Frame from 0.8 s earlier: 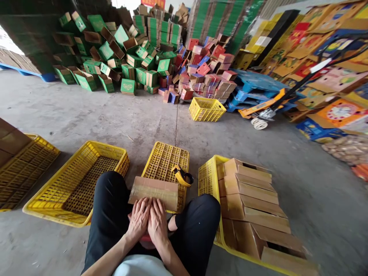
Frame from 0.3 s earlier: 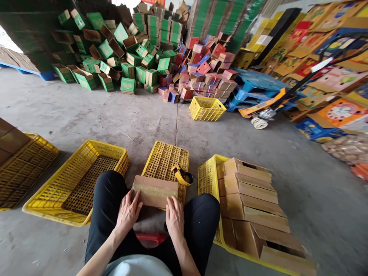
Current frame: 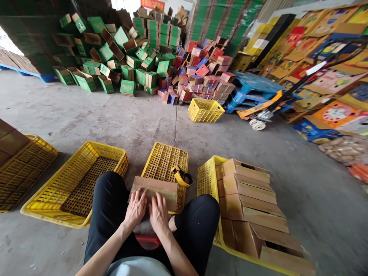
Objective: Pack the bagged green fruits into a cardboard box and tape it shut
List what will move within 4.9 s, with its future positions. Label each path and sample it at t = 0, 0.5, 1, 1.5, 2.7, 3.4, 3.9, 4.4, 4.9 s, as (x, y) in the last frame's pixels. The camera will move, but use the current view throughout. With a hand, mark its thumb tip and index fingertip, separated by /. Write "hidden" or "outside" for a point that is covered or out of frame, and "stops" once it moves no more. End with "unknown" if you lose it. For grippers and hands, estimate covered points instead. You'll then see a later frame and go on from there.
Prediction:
left hand: (144, 199)/(146, 190) (145, 196)/(146, 187) (145, 196)/(145, 185) (151, 206)/(153, 195) (135, 197)/(139, 188) (141, 193)/(138, 183) (155, 205)/(157, 193) (158, 212)/(162, 197) (138, 210)/(142, 195)
right hand: (153, 203)/(152, 194) (159, 197)/(157, 189) (172, 199)/(172, 191) (161, 210)/(165, 200) (143, 199)/(140, 191) (171, 197)/(170, 190) (178, 209)/(174, 199) (168, 208)/(169, 200) (166, 207)/(168, 198)

